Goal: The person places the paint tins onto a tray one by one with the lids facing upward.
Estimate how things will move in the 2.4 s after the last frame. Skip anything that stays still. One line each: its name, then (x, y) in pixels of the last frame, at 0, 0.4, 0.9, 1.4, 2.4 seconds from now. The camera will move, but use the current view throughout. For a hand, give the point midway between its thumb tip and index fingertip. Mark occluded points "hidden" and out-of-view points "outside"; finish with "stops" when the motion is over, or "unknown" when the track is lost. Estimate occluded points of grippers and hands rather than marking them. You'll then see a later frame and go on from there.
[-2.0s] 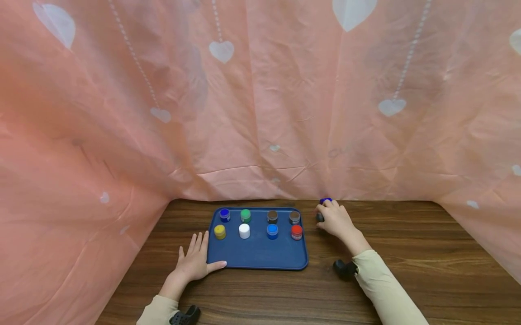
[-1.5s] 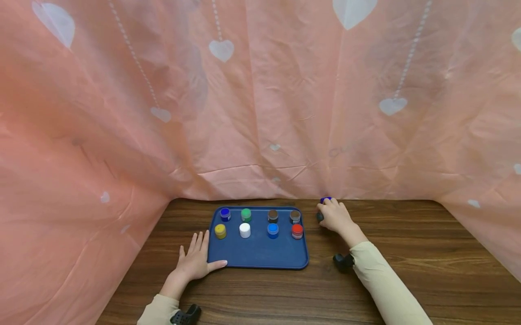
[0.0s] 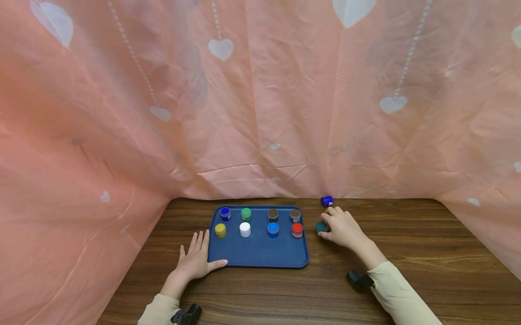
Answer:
dark green paint tin: (322, 227) (315, 233) (302, 237) (283, 242) (246, 245)
right hand: (325, 229) (320, 235) (306, 238) (285, 244) (249, 247)

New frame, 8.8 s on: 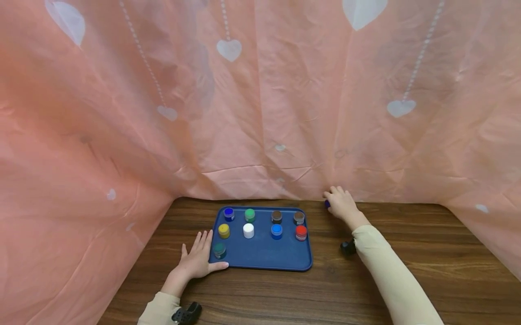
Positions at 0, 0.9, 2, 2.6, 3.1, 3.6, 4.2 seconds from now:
dark blue paint tin: (328, 204) (328, 204) (332, 213) (332, 220) (332, 225) (328, 231) (316, 237)
right hand: (331, 203) (334, 204) (337, 212) (337, 220) (336, 225) (332, 232) (321, 238)

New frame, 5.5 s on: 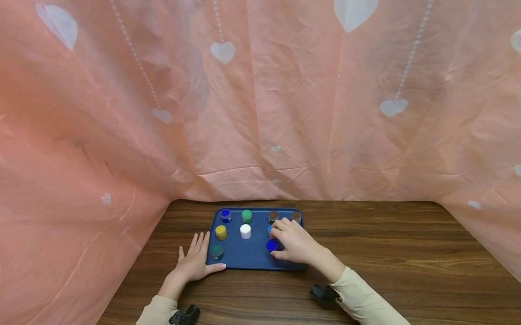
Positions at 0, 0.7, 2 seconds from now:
dark blue paint tin: (272, 246) (252, 248) (246, 251)
right hand: (276, 247) (256, 249) (252, 250)

